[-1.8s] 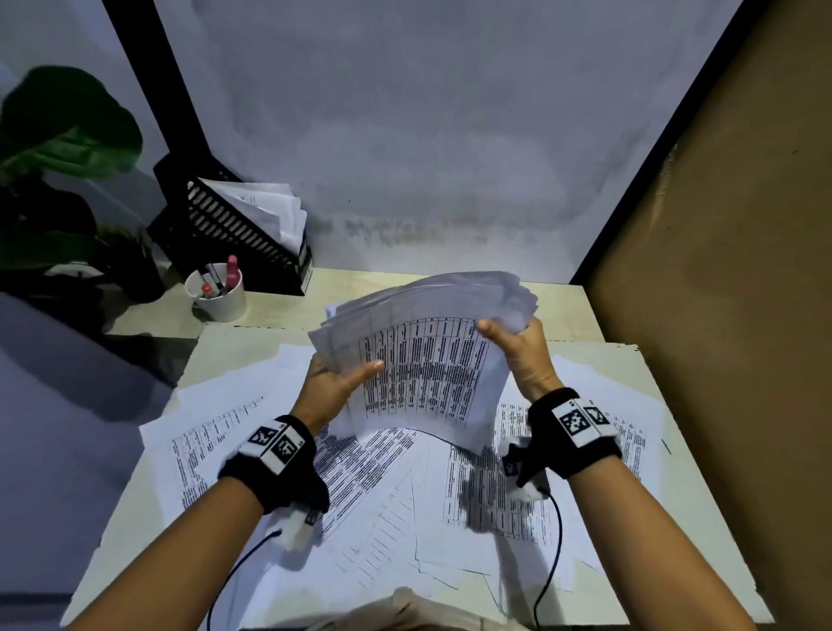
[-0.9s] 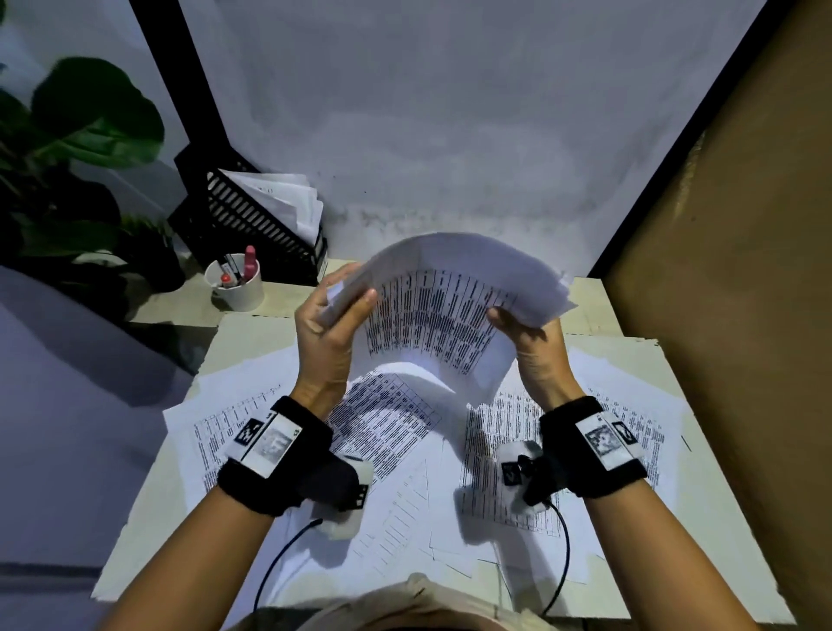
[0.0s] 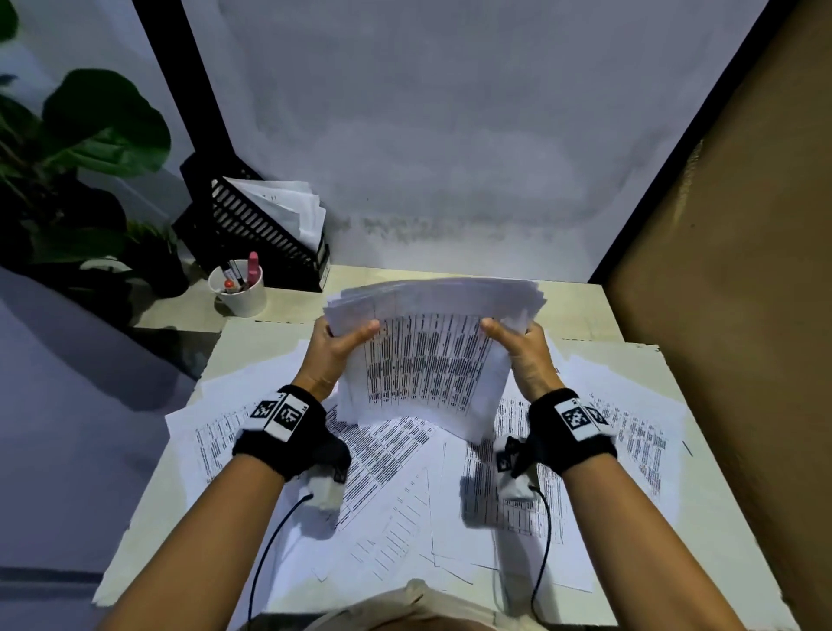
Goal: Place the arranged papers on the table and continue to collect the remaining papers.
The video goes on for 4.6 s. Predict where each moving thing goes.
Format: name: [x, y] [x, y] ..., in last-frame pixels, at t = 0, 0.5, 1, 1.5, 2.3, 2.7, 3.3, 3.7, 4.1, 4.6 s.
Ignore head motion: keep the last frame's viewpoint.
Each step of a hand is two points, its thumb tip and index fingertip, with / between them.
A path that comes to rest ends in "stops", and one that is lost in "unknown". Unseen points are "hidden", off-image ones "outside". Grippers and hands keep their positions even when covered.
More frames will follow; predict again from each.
stack of printed papers: [429, 354] [422, 344] [425, 337] [425, 340] [424, 336] [433, 369] [433, 374] [450, 321] [394, 309] [378, 320]
small bunch of printed sheets: [501, 481] [501, 481] [501, 481] [501, 481] [501, 481] [501, 481] [501, 481] [501, 481] [501, 481] [514, 449]
left hand: [388, 329]/[376, 310] [376, 299]/[382, 285] [360, 259]/[377, 262] [379, 277]/[387, 276] [380, 301]/[378, 289] [399, 351]/[392, 326] [399, 356]/[389, 331] [397, 347]/[393, 336] [354, 327]/[350, 351] [337, 336]/[330, 358]
right hand: [472, 322]/[476, 310] [472, 301]/[483, 288] [497, 257]/[495, 281] [504, 264]/[498, 283] [474, 316]/[487, 323] [481, 341]/[487, 318] [470, 350]/[478, 355] [493, 312]/[514, 324] [537, 352]/[548, 346] [527, 461]/[582, 443]

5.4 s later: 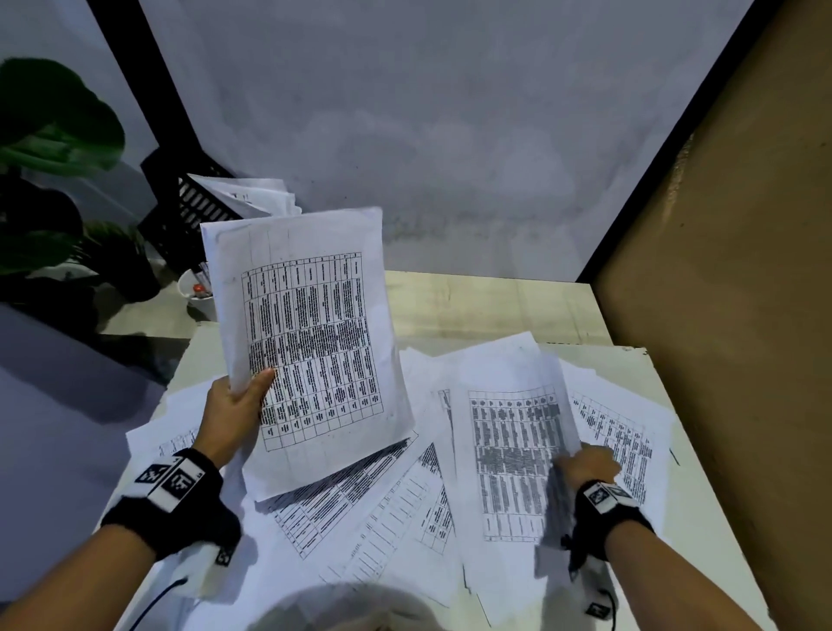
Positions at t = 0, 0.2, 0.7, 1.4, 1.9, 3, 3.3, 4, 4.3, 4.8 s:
stack of printed papers: [309, 349] [317, 348] [335, 341] [349, 353] [354, 381] [424, 331] [409, 382] [397, 402] [399, 393] [405, 381]
small bunch of printed sheets: [515, 462] [533, 468] [530, 468] [562, 488] [605, 458] hidden hidden hidden hidden hidden
left hand: [270, 369]/[258, 398] [275, 369]/[262, 396] [293, 362]/[285, 385] [312, 375]/[302, 397] [312, 393]/[299, 421] [359, 368]/[357, 355] [350, 357]/[350, 364] [332, 316]/[350, 315] [348, 353]/[342, 343] [275, 429]/[259, 409]
right hand: [552, 456]/[576, 462] [567, 464]/[596, 475] [562, 463]/[588, 464] [600, 489]/[616, 473] [654, 443]/[646, 435] [461, 384]/[474, 379] [453, 375]/[461, 357] [471, 307]/[467, 317] [441, 363]/[449, 344] [441, 374]/[447, 380]

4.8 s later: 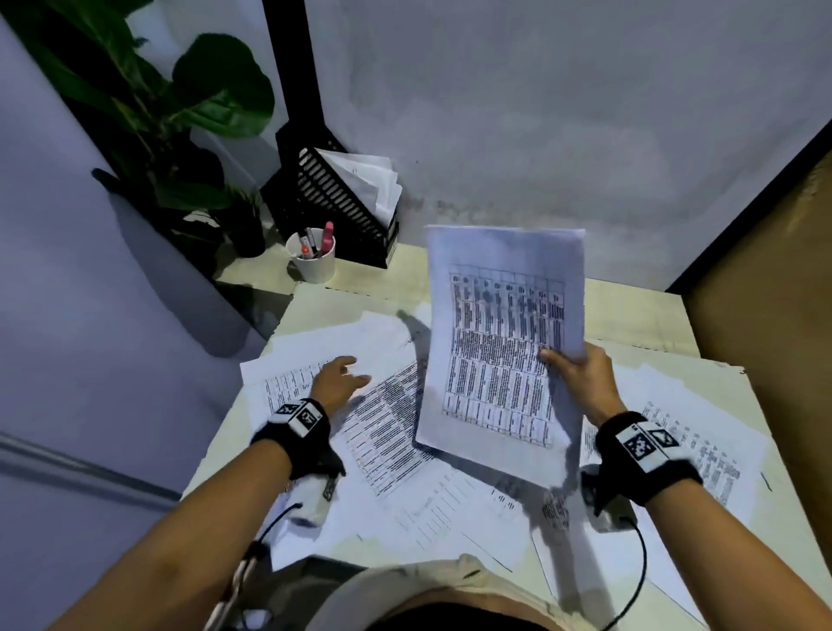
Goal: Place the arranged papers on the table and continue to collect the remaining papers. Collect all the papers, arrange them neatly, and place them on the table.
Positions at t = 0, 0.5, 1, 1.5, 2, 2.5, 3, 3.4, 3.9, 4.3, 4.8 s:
stack of printed papers: [503, 351] [520, 346] [526, 344] [546, 346] [558, 346] [574, 351] [562, 373] [605, 391] hidden hidden hidden
fanned bunch of printed sheets: [387, 429] [387, 429] [393, 419] [433, 438] [439, 426] [437, 409] [402, 347] [377, 291] [473, 284] [532, 252] [512, 242]
left hand: [371, 379]/[356, 360] [307, 419]/[253, 401] [327, 400]/[302, 382] [392, 394]/[363, 394] [396, 413]/[370, 399] [398, 413]/[387, 408] [329, 354]/[325, 358] [288, 314]/[287, 317] [391, 314]/[386, 315] [446, 302]/[455, 309] [430, 302]/[424, 289]
right hand: [539, 350]/[547, 355] [551, 346]/[558, 353] [555, 346]/[562, 351] [575, 347]/[584, 350] [589, 349]/[594, 354] [607, 354]/[615, 358] [611, 375]/[612, 374] [664, 400]/[658, 392] [620, 362]/[612, 361] unknown

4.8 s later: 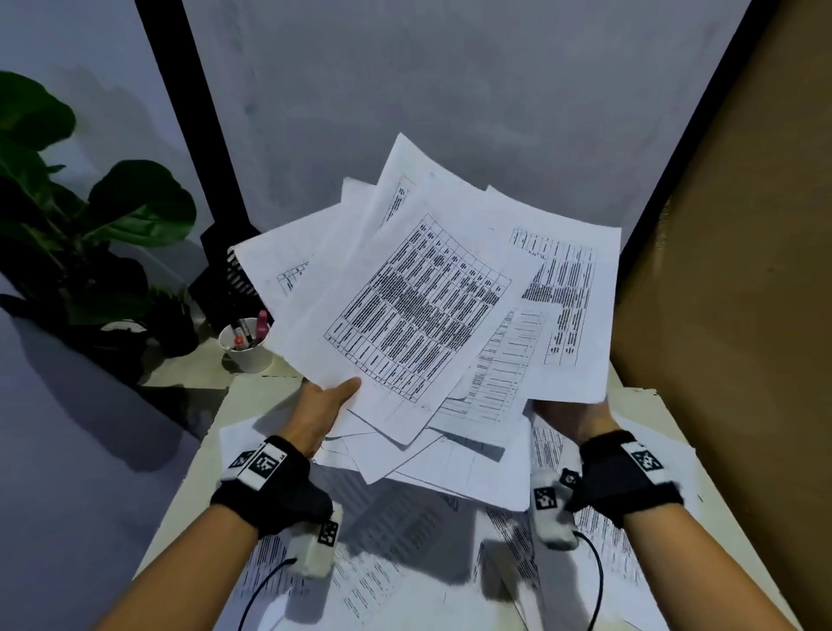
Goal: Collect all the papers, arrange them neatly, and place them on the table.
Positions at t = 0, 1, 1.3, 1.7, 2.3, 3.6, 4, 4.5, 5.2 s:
stack of printed papers: hidden [439, 303] [447, 321] [442, 358] [454, 320] [455, 351] stops
left hand: [357, 379]/[351, 367] [384, 380]/[383, 390] [383, 404]/[384, 409] [379, 430]/[362, 427] [370, 406]/[372, 418] [314, 394]/[359, 389] [322, 418]/[350, 408] [328, 359]/[341, 370] [378, 432]/[376, 434]
right hand: [573, 339]/[529, 331] [487, 368]/[500, 356] [489, 399]/[497, 387] [481, 429]/[482, 415] [482, 392]/[484, 393] [499, 400]/[503, 409] [500, 402]/[501, 413] [490, 399]/[495, 412] [494, 398]/[496, 410]

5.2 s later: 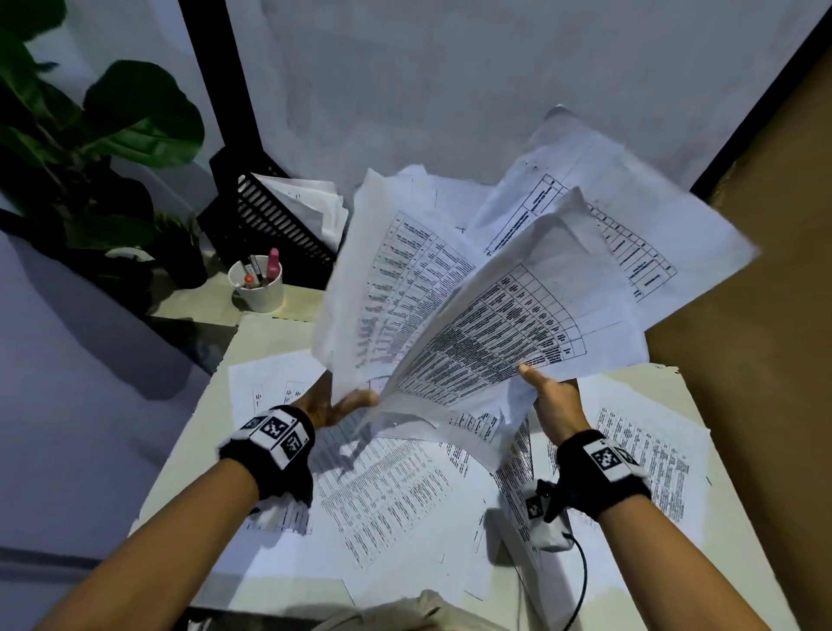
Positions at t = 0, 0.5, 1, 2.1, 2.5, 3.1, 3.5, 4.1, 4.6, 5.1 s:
stack of printed papers: [484, 315] [473, 311] [470, 323] [459, 298] [445, 305] [445, 307] [449, 311] [449, 311] [445, 308] [446, 303]
left hand: [400, 397]/[391, 392] [371, 348]/[364, 344] [391, 336]/[374, 340] [380, 320]/[381, 303] [375, 327]/[376, 324] [396, 323]/[385, 330] [396, 318]/[388, 326] [398, 304]/[387, 319] [383, 322]/[383, 329] [385, 314]/[381, 328]
right hand: [517, 365]/[516, 377] [514, 364]/[511, 376] [505, 358]/[510, 362] [512, 333]/[515, 334] [507, 335]/[521, 317] [509, 316]/[526, 296] [608, 305]/[563, 286] [599, 263]/[560, 259] [605, 265]/[557, 252] [577, 277]/[563, 282]

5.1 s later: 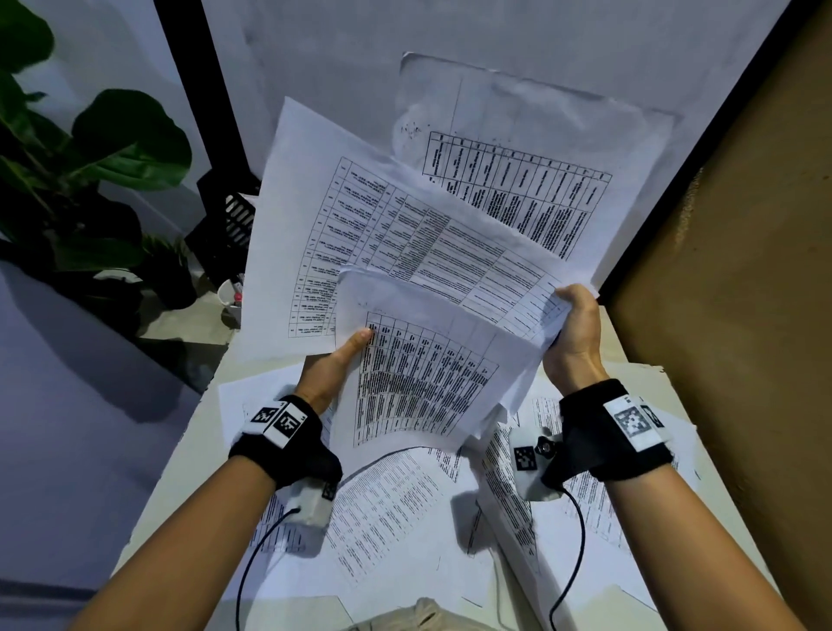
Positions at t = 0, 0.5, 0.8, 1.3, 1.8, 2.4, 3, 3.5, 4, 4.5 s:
stack of printed papers: [432, 310] [434, 310] [433, 315] [434, 322] [434, 322] [439, 326] [440, 326] [435, 351] [435, 341] [438, 379]
left hand: [373, 323]/[370, 337] [375, 323]/[375, 329] [379, 321]/[378, 330] [367, 332]/[371, 333] [366, 333]/[366, 332] [389, 337]/[382, 338] [383, 330]/[365, 311] [391, 341]/[379, 311] [378, 324]/[377, 322] [397, 366]/[385, 337]
right hand: [555, 280]/[542, 285] [562, 273]/[537, 280] [578, 265]/[544, 272] [536, 347]/[534, 349] [490, 314]/[500, 291] [478, 335]/[483, 319] [486, 350]/[498, 329] [484, 302]/[501, 280] [480, 337]/[490, 324] [492, 359]/[501, 342]

